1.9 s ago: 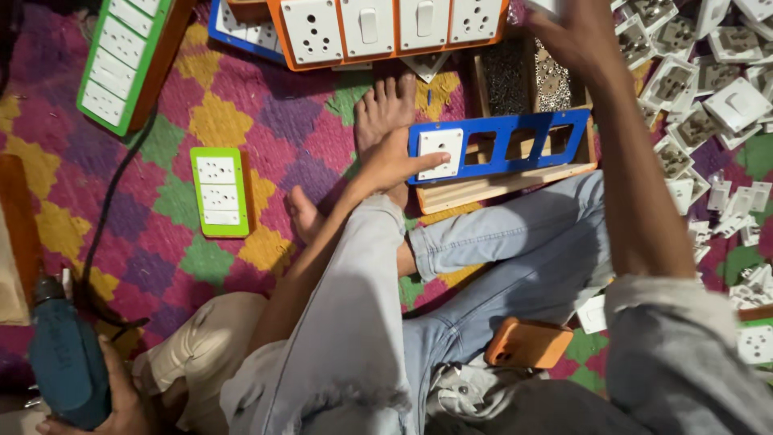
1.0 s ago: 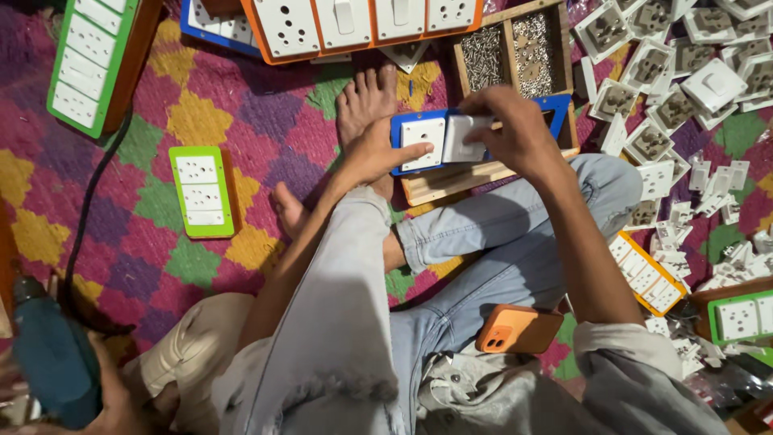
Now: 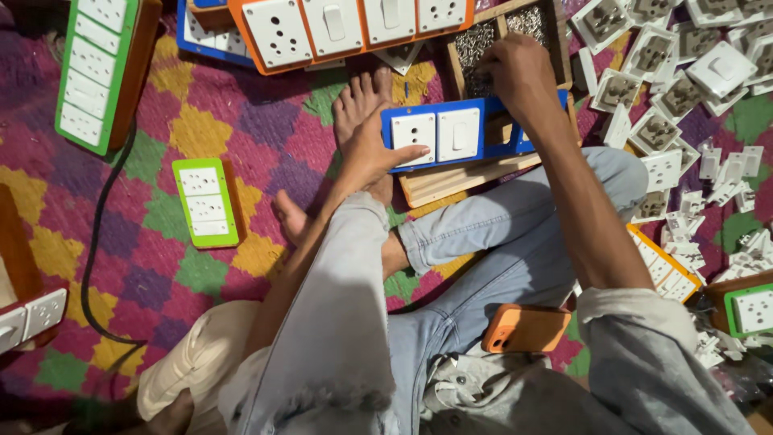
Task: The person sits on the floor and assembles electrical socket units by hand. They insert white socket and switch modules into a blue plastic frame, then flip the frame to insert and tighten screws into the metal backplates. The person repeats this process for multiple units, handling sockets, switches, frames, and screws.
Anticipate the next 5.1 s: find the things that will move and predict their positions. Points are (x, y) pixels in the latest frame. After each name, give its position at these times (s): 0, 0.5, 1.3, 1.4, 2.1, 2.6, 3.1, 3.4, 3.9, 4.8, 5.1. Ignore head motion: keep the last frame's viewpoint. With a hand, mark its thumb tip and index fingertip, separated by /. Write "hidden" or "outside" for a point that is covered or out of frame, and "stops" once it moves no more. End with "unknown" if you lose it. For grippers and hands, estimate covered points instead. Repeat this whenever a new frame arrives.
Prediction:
blue plastic frame with socket: (482, 128) (478, 131) (477, 130) (476, 130) (476, 129) (479, 128) (476, 114) (496, 121) (520, 95) (377, 22) (365, 19)
white switch module: (459, 133) (458, 133) (456, 136) (456, 135) (457, 135) (457, 134) (454, 121) (464, 133) (473, 110) (378, 35) (369, 35)
left hand: (426, 156)/(406, 111) (425, 154)/(401, 111) (427, 155)/(404, 112) (427, 155)/(404, 112) (428, 151)/(408, 112) (429, 153)/(407, 113) (416, 147)/(395, 108) (421, 160)/(405, 107) (432, 167)/(441, 88) (352, 105)/(399, 60) (340, 118)/(401, 66)
right hand: (484, 62)/(482, 59) (498, 74)/(505, 77) (460, 124)/(457, 113) (458, 124)/(455, 115) (452, 123)/(449, 114) (446, 116)/(444, 107) (561, 116)/(551, 137) (528, 139)/(491, 148) (546, 114)/(508, 128) (527, 65)/(526, 59) (527, 64)/(535, 60)

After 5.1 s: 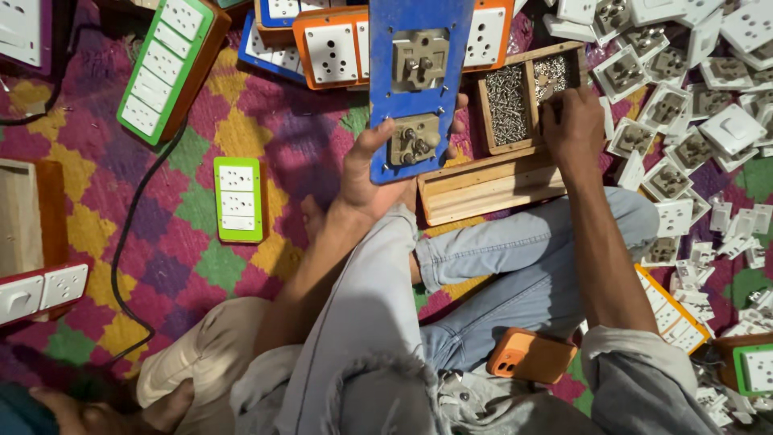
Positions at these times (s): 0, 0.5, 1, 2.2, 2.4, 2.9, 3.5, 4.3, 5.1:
blue plastic frame with socket: (419, 46) (437, 60) (453, 62) (416, 72) (411, 71) (415, 74) (420, 74) (449, 101) (464, 115)
white switch module: (420, 59) (435, 81) (449, 86) (415, 97) (410, 95) (415, 98) (419, 98) (448, 135) (460, 158)
left hand: (387, 125)/(443, 89) (391, 141)/(425, 104) (395, 156)/(411, 106) (357, 153)/(383, 114) (354, 159)/(380, 113) (356, 155)/(381, 117) (368, 153)/(386, 111) (448, 139)/(451, 120) (460, 171)/(453, 139)
right hand: (550, 105)/(557, 102) (510, 118)/(520, 107) (472, 124)/(478, 112) (441, 153)/(455, 120) (442, 148)/(466, 124) (445, 147)/(459, 129) (439, 146)/(463, 116) (510, 147)/(492, 149) (508, 126)/(516, 118)

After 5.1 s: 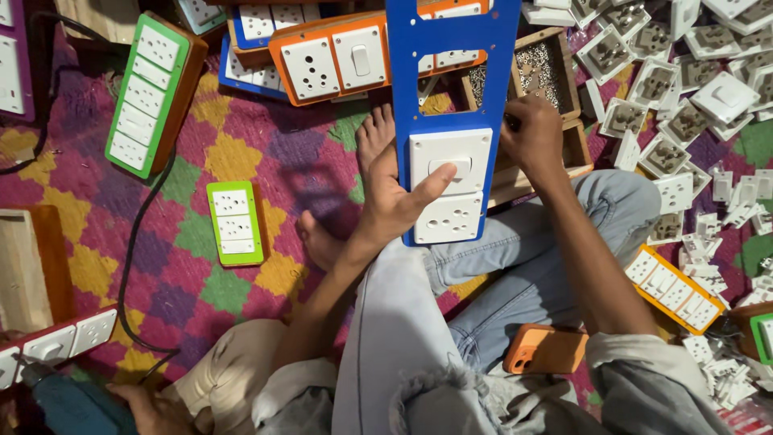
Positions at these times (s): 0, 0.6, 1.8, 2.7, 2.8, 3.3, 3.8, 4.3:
blue plastic frame with socket: (449, 118) (447, 118) (441, 118) (440, 118) (433, 116) (419, 114) (423, 116) (429, 117)
white switch module: (451, 162) (448, 162) (444, 164) (444, 162) (440, 159) (427, 157) (431, 158) (434, 158)
small metal screw: hidden (517, 136) (477, 141) (472, 141) (469, 139) (458, 132) (461, 129) (466, 130)
left hand: (451, 175)/(441, 144) (447, 174)/(438, 136) (450, 177)/(438, 132) (460, 172)/(432, 124) (467, 171)/(433, 123) (454, 166)/(432, 126) (456, 169)/(431, 128) (460, 170)/(433, 120)
right hand: (497, 120)/(504, 111) (530, 143)/(534, 136) (482, 142)/(485, 114) (480, 139)/(484, 114) (475, 137)/(482, 114) (465, 131)/(470, 124) (467, 132)/(496, 118) (467, 130)/(505, 126)

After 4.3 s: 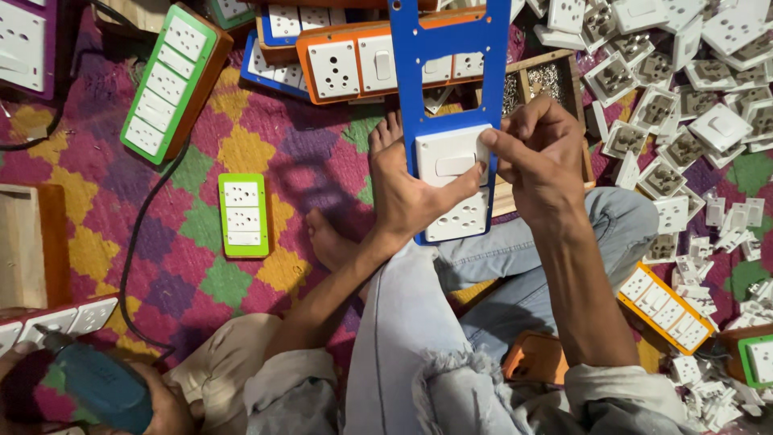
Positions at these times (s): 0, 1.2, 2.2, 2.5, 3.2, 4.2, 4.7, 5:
blue plastic frame with socket: (453, 118) (516, 195) (492, 89) (500, 88) (495, 90) (480, 88) (481, 90) (482, 95)
white switch module: (454, 158) (530, 199) (502, 51) (509, 57) (504, 59) (486, 55) (488, 56) (487, 62)
left hand: (479, 170)/(456, 121) (475, 231)/(532, 153) (433, 107)/(516, 92) (441, 118)/(515, 108) (435, 118)/(498, 106) (421, 111)/(479, 116) (419, 110)/(488, 107) (419, 114)/(483, 122)
right hand: (488, 134)/(523, 133) (638, 153)/(607, 134) (539, 120)/(546, 117) (574, 112)/(585, 109) (518, 98)/(531, 83) (497, 110)/(509, 108) (501, 106)/(519, 105) (502, 122)/(527, 93)

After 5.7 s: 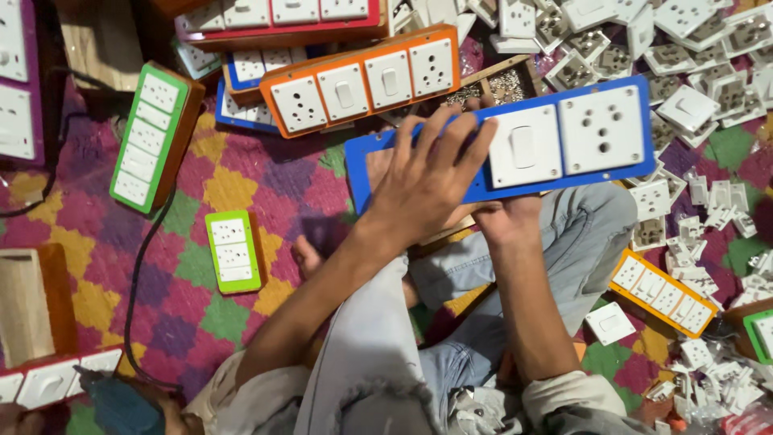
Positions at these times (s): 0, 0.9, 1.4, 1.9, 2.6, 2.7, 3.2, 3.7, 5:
blue plastic frame with socket: (498, 149) (455, 111) (454, 110) (451, 110) (450, 109) (451, 109) (451, 114) (442, 112) (425, 121)
white switch module: (523, 146) (460, 98) (457, 96) (456, 94) (456, 95) (456, 95) (459, 103) (449, 95) (430, 92)
left hand: (495, 199)/(492, 117) (412, 156)/(428, 110) (413, 156)/(430, 110) (416, 153)/(433, 115) (415, 153)/(432, 118) (417, 154)/(431, 116) (423, 159)/(433, 120) (416, 154)/(429, 112) (381, 144)/(427, 129)
right hand: (522, 136)/(487, 111) (488, 122)/(498, 103) (492, 127)/(490, 104) (484, 126)/(485, 103) (477, 124)/(481, 114) (478, 117)/(487, 109) (467, 118)/(475, 115) (486, 112)/(492, 115) (515, 119)/(519, 117)

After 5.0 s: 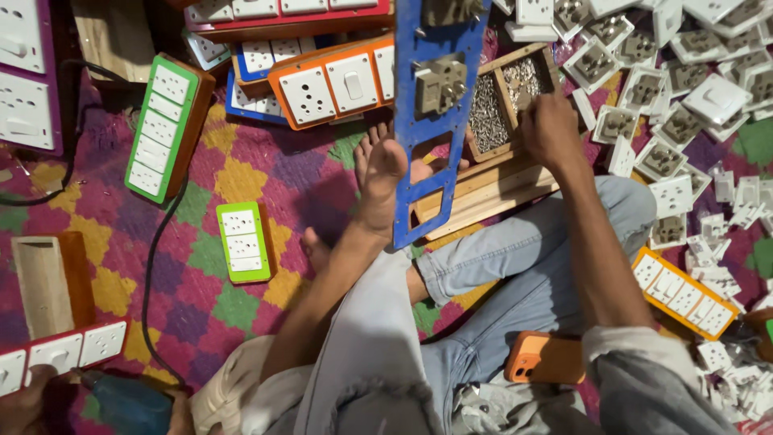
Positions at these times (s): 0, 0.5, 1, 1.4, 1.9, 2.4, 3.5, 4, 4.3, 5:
white switch module: (440, 85) (436, 81) (428, 81) (433, 82) (430, 80) (425, 79) (425, 89) (431, 88) (431, 86) (441, 113)
left hand: (388, 138)/(436, 123) (385, 146)/(445, 108) (377, 147)/(419, 114) (376, 135)/(441, 116) (377, 135)/(437, 110) (370, 138)/(431, 116) (363, 133)/(424, 117) (386, 134)/(416, 142) (374, 142)/(412, 142) (442, 189)/(432, 128)
right hand: (530, 111)/(534, 108) (503, 118)/(520, 105) (461, 110)/(466, 95) (456, 113)/(461, 97) (455, 117)/(458, 112) (454, 119)/(469, 109) (459, 134)/(470, 115) (461, 130)/(472, 114) (460, 135)/(477, 110) (466, 138)/(491, 112)

